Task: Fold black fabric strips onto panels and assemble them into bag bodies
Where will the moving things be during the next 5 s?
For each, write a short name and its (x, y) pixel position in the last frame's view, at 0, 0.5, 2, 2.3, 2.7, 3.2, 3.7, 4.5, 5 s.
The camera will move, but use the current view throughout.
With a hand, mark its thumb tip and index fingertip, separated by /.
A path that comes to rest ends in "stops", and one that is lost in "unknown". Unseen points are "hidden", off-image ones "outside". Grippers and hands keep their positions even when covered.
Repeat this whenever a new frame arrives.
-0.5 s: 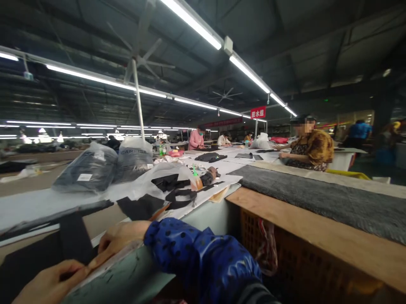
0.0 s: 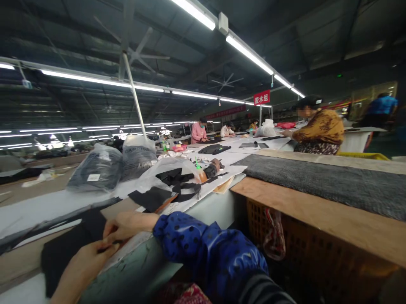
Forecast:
black and tan fabric panel with strap: (114, 215) (115, 218) (117, 220) (115, 219) (114, 220) (111, 222) (108, 223) (110, 222) (106, 223)
right hand: (101, 252)/(110, 242) (112, 244)/(116, 244) unknown

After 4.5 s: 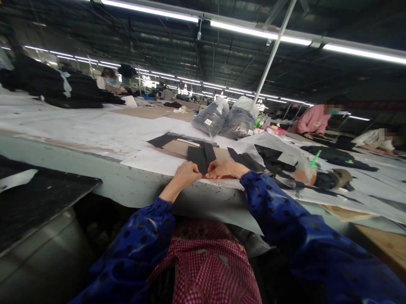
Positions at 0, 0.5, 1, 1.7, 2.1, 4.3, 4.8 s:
left hand: (199, 176)/(199, 179) (200, 172)/(196, 173) (195, 176)/(191, 179) (195, 178)/(192, 178) (189, 168)/(186, 167) (192, 170)/(193, 171) (194, 170)/(194, 172)
right hand: (206, 179)/(210, 177) (204, 178)/(210, 177) (207, 166)/(211, 166) (199, 178)/(202, 175) (197, 178)/(202, 175) (352, 198)/(342, 191) unknown

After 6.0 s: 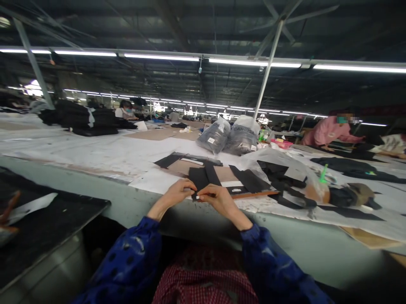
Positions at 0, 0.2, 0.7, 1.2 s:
small white-tipped glue applicator: (198, 198) (196, 199) (196, 201) (224, 187)
left hand: (193, 193)/(197, 193) (195, 193)/(197, 193) (196, 194)/(196, 194) (193, 184)/(195, 185)
right hand: (198, 197)/(196, 197) (198, 198)/(195, 199) (194, 203)/(193, 203) (226, 188)/(223, 188)

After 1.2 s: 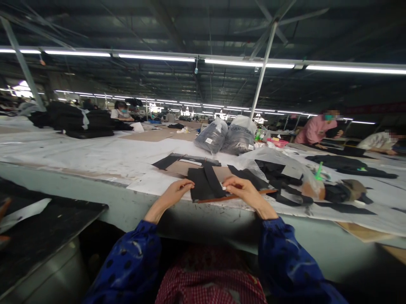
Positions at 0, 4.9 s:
right hand: (226, 188)/(223, 188) (239, 165)/(236, 162)

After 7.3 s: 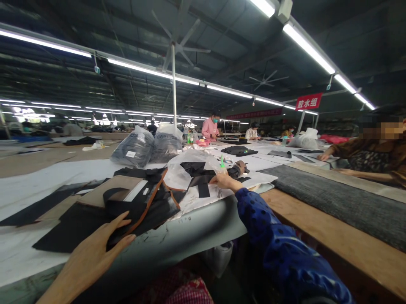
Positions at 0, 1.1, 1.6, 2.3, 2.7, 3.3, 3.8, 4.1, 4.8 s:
black bag body with orange trim: (121, 203) (125, 205) (123, 208) (117, 212) (112, 216) (105, 220) (105, 218) (109, 217) (110, 220)
small white-tipped glue applicator: hidden hidden hidden (242, 170) (146, 249) (131, 256) (139, 250) (128, 272) (176, 211)
left hand: (131, 232)/(126, 215) (127, 241)/(126, 219) (97, 264)/(102, 261) (122, 246)/(123, 256) (132, 249)/(132, 256) (125, 252)/(123, 267) (125, 253)/(124, 264) (119, 261)/(108, 278) (57, 299)/(46, 300)

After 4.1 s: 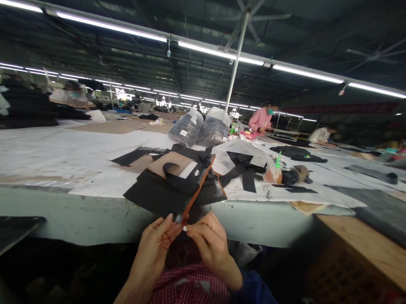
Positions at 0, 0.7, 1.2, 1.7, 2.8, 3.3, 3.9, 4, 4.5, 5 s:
black bag body with orange trim: (174, 179) (173, 182) (174, 180) (174, 181) (164, 179) (159, 183) stops
small white-tipped glue applicator: (185, 228) (225, 195) (227, 200) (228, 201) (231, 181) (223, 190) (214, 198) (217, 205) (216, 206) (218, 199)
left hand: (179, 216)/(170, 224) (143, 221)/(138, 218) (211, 204)/(219, 202) (209, 206)/(216, 202) (185, 185)/(196, 174) (199, 204)/(207, 197) (203, 207)/(212, 205) stops
right hand: (193, 229)/(185, 228) (229, 193)/(226, 195) (224, 199)/(223, 201) (227, 199)/(226, 202) (233, 182)/(231, 181) (225, 190)/(223, 189) (216, 197)/(214, 200) (218, 204)/(216, 207) (216, 203)/(213, 207) (220, 198)/(218, 200)

